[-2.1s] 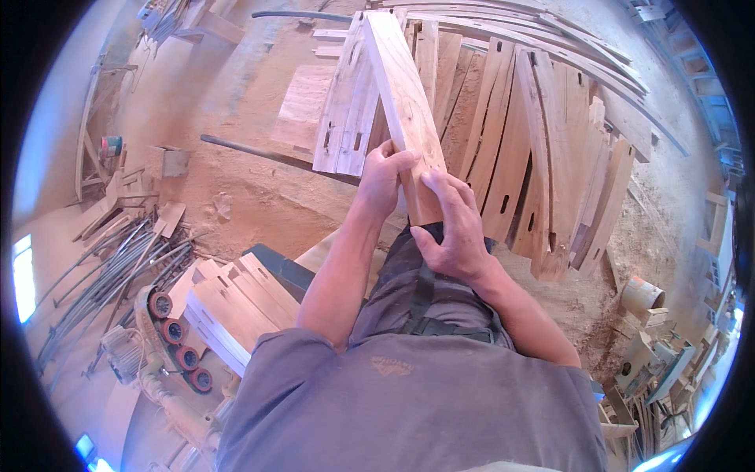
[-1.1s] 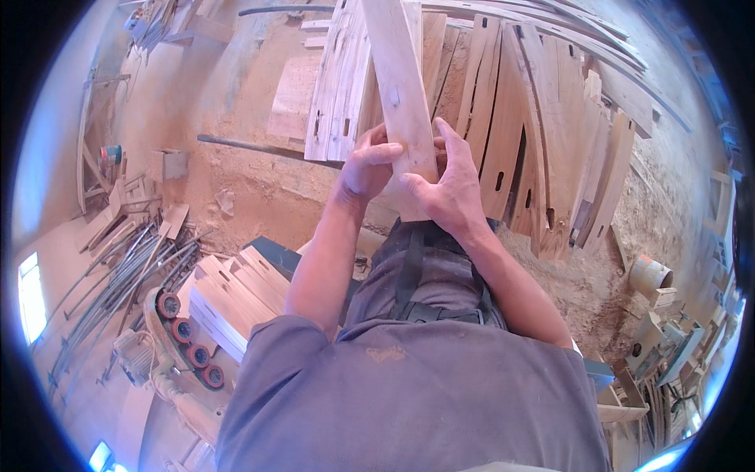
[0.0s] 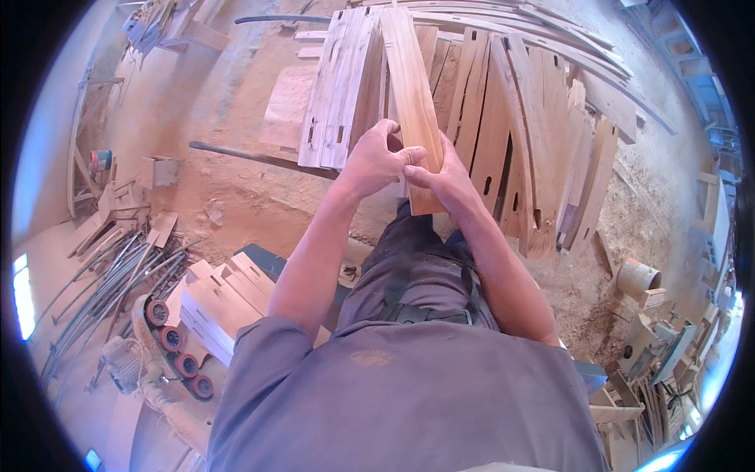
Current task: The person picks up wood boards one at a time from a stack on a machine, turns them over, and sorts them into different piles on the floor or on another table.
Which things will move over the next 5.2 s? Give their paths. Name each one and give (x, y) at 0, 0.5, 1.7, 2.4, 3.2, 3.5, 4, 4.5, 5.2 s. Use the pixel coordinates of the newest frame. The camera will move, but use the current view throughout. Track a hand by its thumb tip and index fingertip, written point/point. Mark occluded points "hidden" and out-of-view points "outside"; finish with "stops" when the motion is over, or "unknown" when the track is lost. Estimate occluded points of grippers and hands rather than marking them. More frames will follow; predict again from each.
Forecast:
pale curved slotted board: (412, 97) (431, 102) (375, 76) (370, 77) (358, 86) (365, 76) (354, 85) stops
bunch of whitish slotted boards: (342, 85) (342, 85) (330, 80) (333, 78) (331, 72) (335, 79) (325, 91) stops
left hand: (416, 148)/(405, 133) (417, 141)/(372, 113) (347, 112)/(337, 105) (347, 112)/(330, 107) (334, 112)/(298, 102) (366, 124)/(324, 110) (367, 156)/(314, 132) (362, 170)/(315, 147) (361, 176)/(326, 148)
right hand: (403, 167)/(432, 131) (454, 167)/(426, 153) (384, 144)/(375, 123) (363, 150)/(374, 111) (395, 197)/(401, 156) (456, 211)/(462, 172) (426, 211)/(430, 175) (485, 186)/(491, 157) (521, 215)/(565, 183)

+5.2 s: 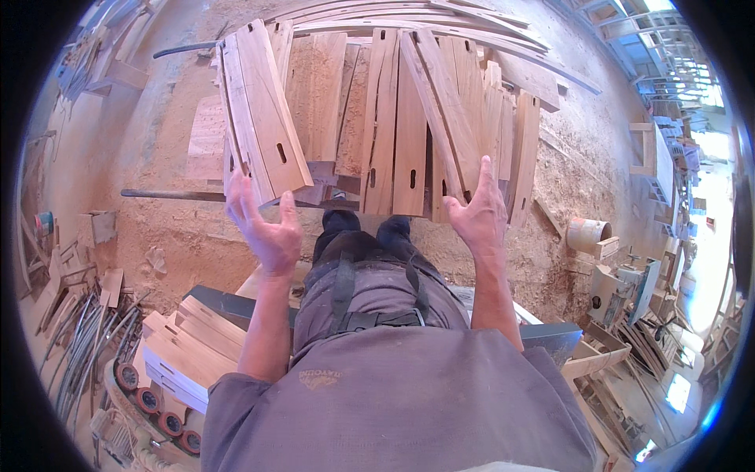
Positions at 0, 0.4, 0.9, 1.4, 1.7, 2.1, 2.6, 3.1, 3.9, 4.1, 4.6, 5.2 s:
long-grooved wooden board: (444, 112) (425, 130) (352, 141) (351, 140) (350, 135) (347, 141) (360, 140) (373, 112) (364, 127) (365, 127) (349, 117) (356, 122)
brown slotted board: (412, 130) (412, 130) (412, 130) (412, 130) (408, 110) (394, 109) stops
left hand: (285, 194)/(247, 173) (430, 158)/(418, 149) (366, 146)/(359, 143) (364, 156)/(357, 147) (366, 150)/(355, 141) (361, 155)/(350, 147) (373, 163)/(361, 151) (387, 132)/(366, 127) (390, 134)/(340, 104) (374, 131)/(342, 97) (366, 122)/(327, 92) (367, 124)/(337, 92)
right hand: (452, 200)/(490, 159) (427, 203)/(455, 174) (411, 193)/(432, 159) (428, 155)/(462, 118) (393, 165)/(426, 128) (397, 142)/(426, 116) (376, 189)/(395, 155) (372, 201)/(409, 147) (448, 212)/(481, 179) (443, 213)/(477, 182) (433, 205)/(468, 182) (517, 226)/(530, 236)

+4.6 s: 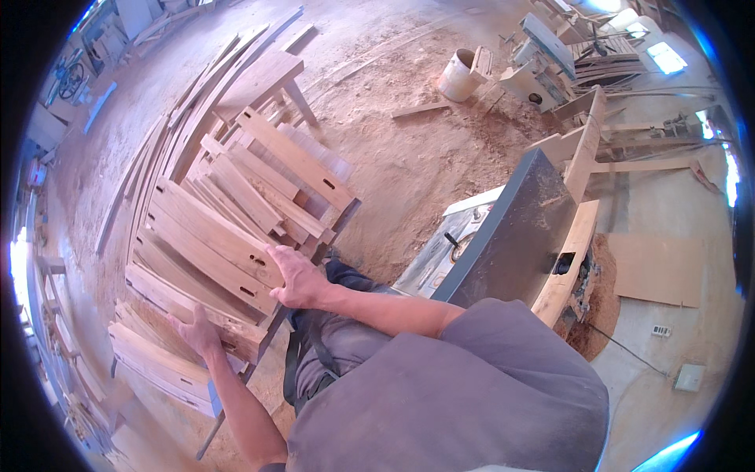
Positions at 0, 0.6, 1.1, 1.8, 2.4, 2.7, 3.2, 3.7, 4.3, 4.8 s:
left hand: (195, 303)/(169, 314) (198, 303)/(171, 306) (202, 297)/(175, 305) (179, 358)/(163, 380) (180, 360)/(167, 379) unknown
right hand: (274, 291)/(272, 245) (344, 206)/(375, 185) (343, 246)/(347, 221) (338, 254)/(332, 236) (332, 262)/(326, 241) (339, 260)/(335, 239) (340, 261)/(336, 241) (329, 238)/(327, 215) (331, 199)/(340, 163) (342, 177)/(337, 167)

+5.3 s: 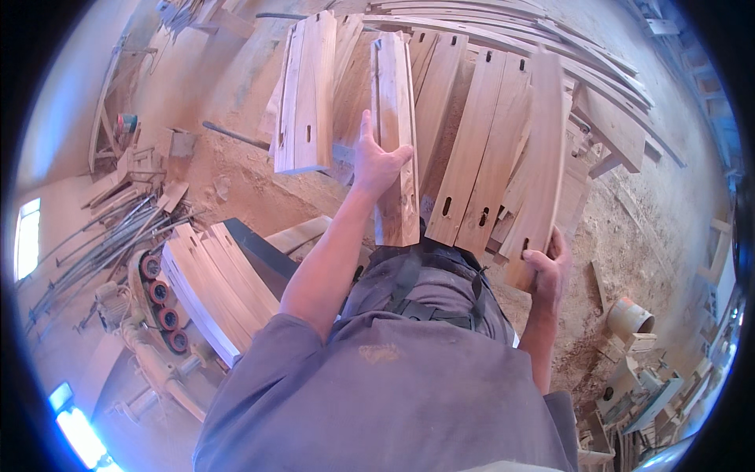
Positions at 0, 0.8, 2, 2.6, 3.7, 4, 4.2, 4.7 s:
tan curved slotted board: (543, 165) (455, 130) (437, 135) (430, 135) (432, 117) (432, 119) (428, 118) (424, 121)
left hand: (410, 148)/(363, 114) (411, 155)/(378, 130) (402, 184)/(378, 151) (438, 150)/(381, 104) (447, 138)/(396, 103) (445, 138)/(397, 105) (445, 138)/(397, 107) (438, 136)/(391, 105)
right hand: (530, 254)/(540, 220) (457, 219)/(489, 185) (425, 214)/(463, 181) (426, 218)/(458, 178) (419, 215)/(451, 176) (419, 215)/(452, 175) (422, 211)/(459, 173) (427, 201)/(460, 165)

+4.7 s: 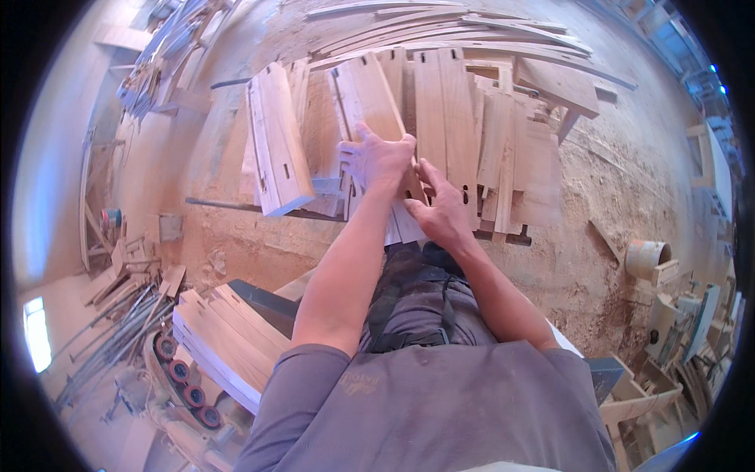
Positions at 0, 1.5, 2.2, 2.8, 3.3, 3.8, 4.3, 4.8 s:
long-grooved wooden board: (359, 144) (359, 155) (359, 155) (356, 159) (355, 151) (354, 142) stops
tan curved slotted board: (387, 132) (390, 143) (390, 143) (387, 149) (387, 140) stops
left hand: (403, 141)/(353, 127) (357, 137)/(320, 129) (313, 133)/(309, 123) (387, 98)/(339, 83) (403, 146)/(338, 127) (398, 135)/(342, 113) (395, 135)/(346, 115) (391, 135)/(343, 116)
right hand: (410, 197)/(429, 157) (554, 234)/(561, 218) (536, 231)/(543, 217) (496, 186)/(503, 163) (395, 179)/(415, 141) (417, 184)/(431, 149) (460, 204)/(485, 192) (463, 218)/(493, 193)

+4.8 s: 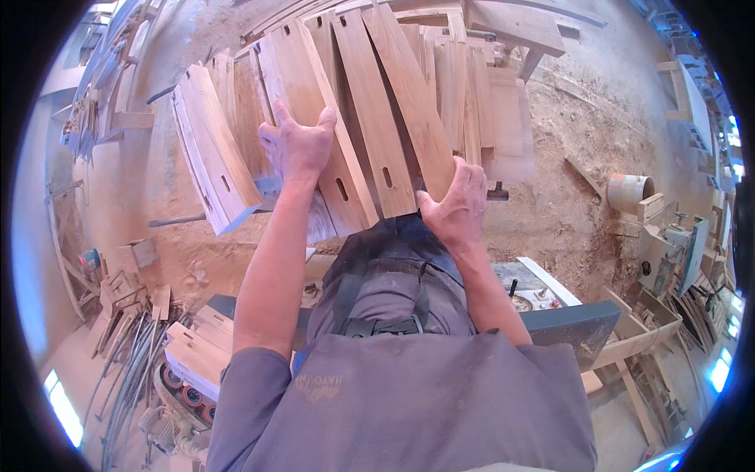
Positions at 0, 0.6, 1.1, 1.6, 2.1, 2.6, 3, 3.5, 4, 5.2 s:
curved board with knot by its slot: (413, 99) (419, 103) (424, 111) (425, 111) (422, 108) (417, 97) (408, 100) (407, 92) (475, 104) (480, 103)
smooth tan slotted board: (374, 111) (374, 111) (374, 111) (374, 111) (374, 111) (374, 111) (374, 111) (370, 100) (378, 110) (398, 122)
left hand: (330, 113)/(273, 105) (324, 112)/(271, 105) (324, 112)/(272, 104) (323, 111)/(272, 102) (322, 113)/(272, 104) (324, 115)/(274, 104) (327, 114)/(277, 103) (419, 112)/(372, 78) (391, 110)/(337, 87) (377, 98)/(423, 95)
right hand: (429, 191)/(459, 158) (439, 196)/(469, 172) (443, 195)/(461, 176) (448, 205)/(478, 180) (467, 189)/(474, 175) (432, 188)/(469, 150) (424, 185)/(444, 148) (432, 181)/(444, 147) (491, 186)/(496, 161) (486, 189)/(507, 169)

